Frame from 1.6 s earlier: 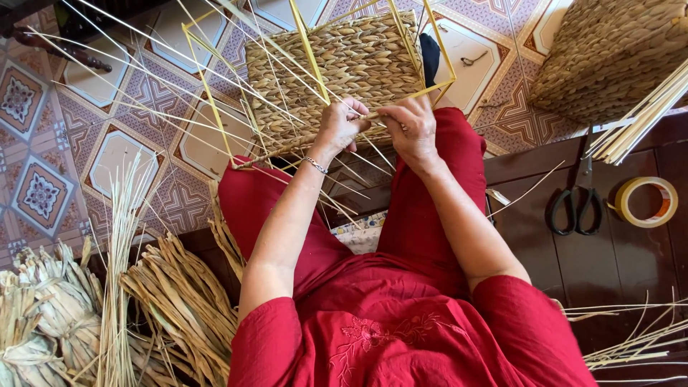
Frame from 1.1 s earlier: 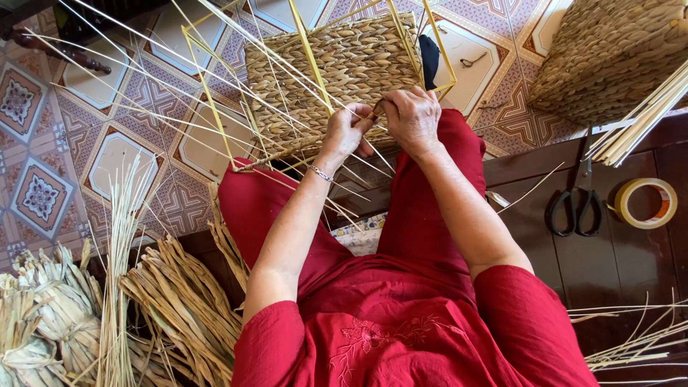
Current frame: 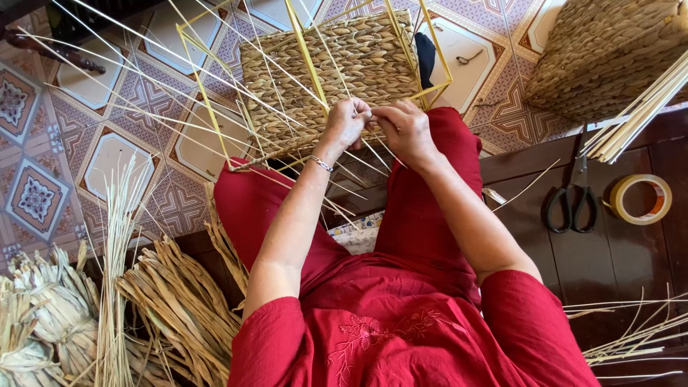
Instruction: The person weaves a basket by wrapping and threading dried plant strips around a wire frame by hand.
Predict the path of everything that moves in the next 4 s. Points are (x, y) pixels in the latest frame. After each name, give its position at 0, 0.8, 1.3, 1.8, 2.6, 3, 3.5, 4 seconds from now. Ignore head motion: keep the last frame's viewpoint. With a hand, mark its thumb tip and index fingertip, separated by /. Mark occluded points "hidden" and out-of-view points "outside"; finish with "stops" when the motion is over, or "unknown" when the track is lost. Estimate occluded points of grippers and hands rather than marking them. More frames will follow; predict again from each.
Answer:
thin pale bamboo stick: hidden hidden hidden hidden hidden hidden (646, 83) (564, 142)
left hand: (370, 111)/(370, 116) (370, 123)/(377, 122) (341, 108)/(333, 90) (368, 119)/(371, 118) (367, 112)/(368, 116) stops
right hand: (378, 117)/(375, 110) (398, 110)/(397, 107) (372, 120)/(372, 127) (378, 121)/(379, 128) (617, 132)/(613, 138) (634, 138)/(631, 141) (613, 108)/(618, 117) (494, 196)/(489, 201)

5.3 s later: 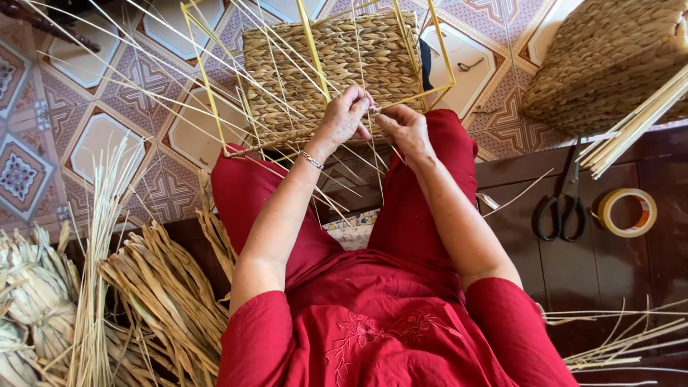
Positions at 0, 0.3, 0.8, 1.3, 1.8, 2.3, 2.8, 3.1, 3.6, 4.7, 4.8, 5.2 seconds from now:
yellow wire basket frame: (318, 75) (317, 73) (316, 73) (321, 72) (354, 86) (355, 80) (351, 77) (354, 74) (355, 72) (356, 74) (350, 75) (317, 82)
thin pale bamboo stick: (364, 97) (363, 96) (362, 62) hidden hidden hidden hidden hidden hidden hidden hidden hidden
tan dried water hyacinth strip: hidden hidden hidden hidden hidden hidden hidden hidden (217, 256) (186, 225) (241, 178) (381, 150)
left hand: (367, 100)/(369, 104) (324, 59)/(330, 64) (369, 80)/(370, 81) (380, 91)/(380, 95) (407, 98)/(408, 103) (213, 189)/(211, 185) (218, 248)/(221, 244) (196, 252)/(191, 250) (218, 255)/(221, 252) (180, 230)/(173, 225) (265, 210)/(261, 201) (369, 207)/(369, 206)
right hand: (379, 116)/(380, 117) (380, 111)/(381, 117) (378, 113)/(384, 116) (383, 111)/(383, 110) (406, 116)/(406, 116) (409, 102)/(411, 106) (407, 91)/(412, 93) (410, 88)/(414, 89) (412, 86)/(415, 87) (409, 91)/(414, 95) (409, 93)/(418, 98) (394, 93)/(377, 111)

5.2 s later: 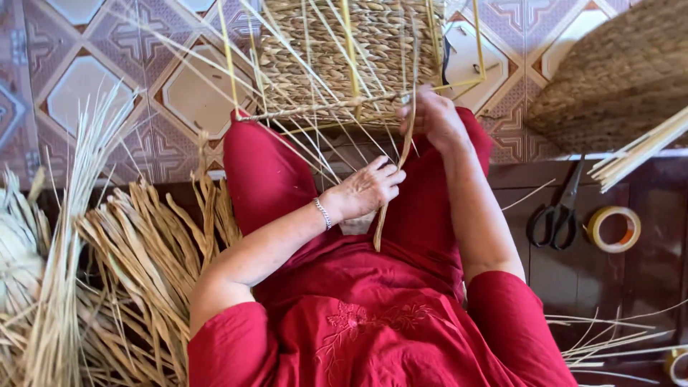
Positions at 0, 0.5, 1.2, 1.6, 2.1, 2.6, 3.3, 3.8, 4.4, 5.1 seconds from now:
tan dried water hyacinth strip: (407, 140) (419, 144) (436, 195) (402, 183) (392, 178) (454, 177) (469, 4) (454, 31) (426, 140) (434, 49)
left hand: (387, 196)/(387, 194) (409, 89)/(404, 92) (408, 95)/(404, 101) (408, 92)/(403, 99) (410, 93)/(406, 95) (408, 91)/(411, 84) (405, 97)/(412, 86) (406, 103)/(411, 95) (414, 91)/(412, 97) (407, 103)/(409, 99)
right hand: (430, 84)/(407, 101) (431, 85)/(414, 99) (440, 164)/(429, 165) (414, 165)/(404, 157) (396, 144)/(393, 131) (449, 124)/(448, 121) (425, 25)/(426, 21) (425, 121)/(433, 85) (431, 133)/(430, 129) (436, 61)/(444, 62)

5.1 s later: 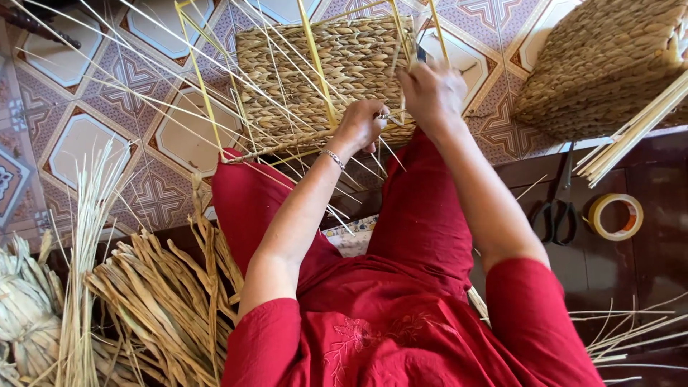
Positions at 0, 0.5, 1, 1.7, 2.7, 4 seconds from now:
tan dried water hyacinth strip: (404, 65) (417, 126) (459, 45) (405, 156) (406, 143) (406, 143)
long pale bamboo strip: hidden hidden hidden hidden (644, 148) (563, 117)
bundle of pale bamboo sticks: (634, 129) (634, 129) (634, 129) (634, 129) (634, 129) (684, 96)
left hand: (384, 121)/(386, 117) (380, 121)/(383, 104) (389, 120)/(392, 111) (380, 114)/(379, 97) (386, 111)/(378, 93) (415, 181)/(427, 179)
right hand: (403, 79)/(412, 79) (422, 127)/(420, 125) (400, 68)/(399, 59) (435, 161)/(442, 151) (569, 230)/(563, 236) (616, 132)/(599, 128)

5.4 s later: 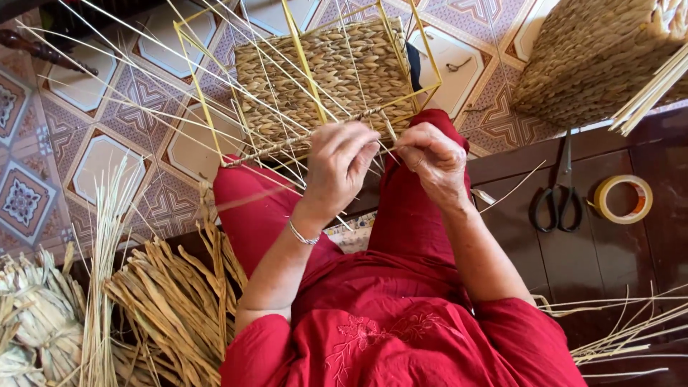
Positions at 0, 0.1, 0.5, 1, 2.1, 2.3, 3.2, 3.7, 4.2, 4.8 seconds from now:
long pale bamboo strip: (306, 183) (306, 187) (291, 190) (291, 191) (279, 192) (278, 196) (204, 263) (250, 262) (329, 180) (360, 143)
left hand: (379, 145)/(377, 137) (388, 148)/(385, 139) (395, 151)/(395, 142) (400, 150)/(397, 145) (399, 142)/(396, 139) (387, 139)/(383, 138) (348, 376)/(340, 383) (356, 358)/(344, 335) (315, 185)/(301, 194) (354, 144)/(343, 148)
right hand: (402, 149)/(401, 144) (402, 146)/(400, 138) (415, 146)/(413, 147) (418, 144)/(414, 144) (405, 139)/(401, 139) (397, 132)/(393, 134) outside (457, 352)/(447, 342) (508, 50)/(504, 55) (397, 133)/(391, 125)

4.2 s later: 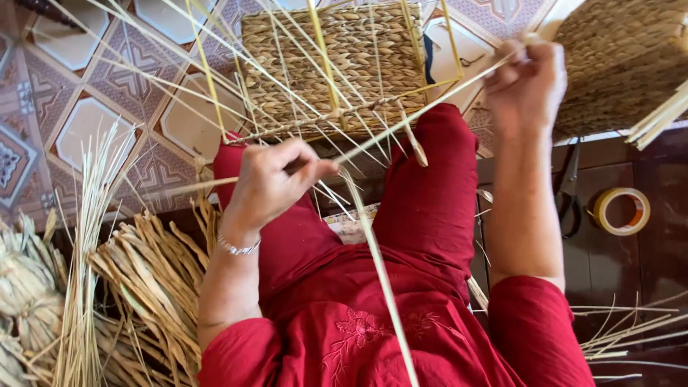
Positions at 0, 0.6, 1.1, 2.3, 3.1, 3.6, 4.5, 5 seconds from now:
long pale bamboo strip: (342, 161) (374, 126) (401, 109) (372, 105) (383, 95) (628, 371) (451, 119) (443, 102)
left hand: (330, 163)/(315, 172) (370, 127)/(357, 130) (361, 128)/(358, 128) (364, 113)/(362, 111) (377, 93)/(373, 93) outside (357, 240)/(363, 235) (369, 215)/(356, 192)
right hand: (533, 42)/(528, 47) (412, 119)/(406, 111) (442, 78)/(436, 80) (395, 81)/(392, 89) (399, 81)/(395, 81) outside (462, 95)/(458, 96) (460, 80)/(458, 80)

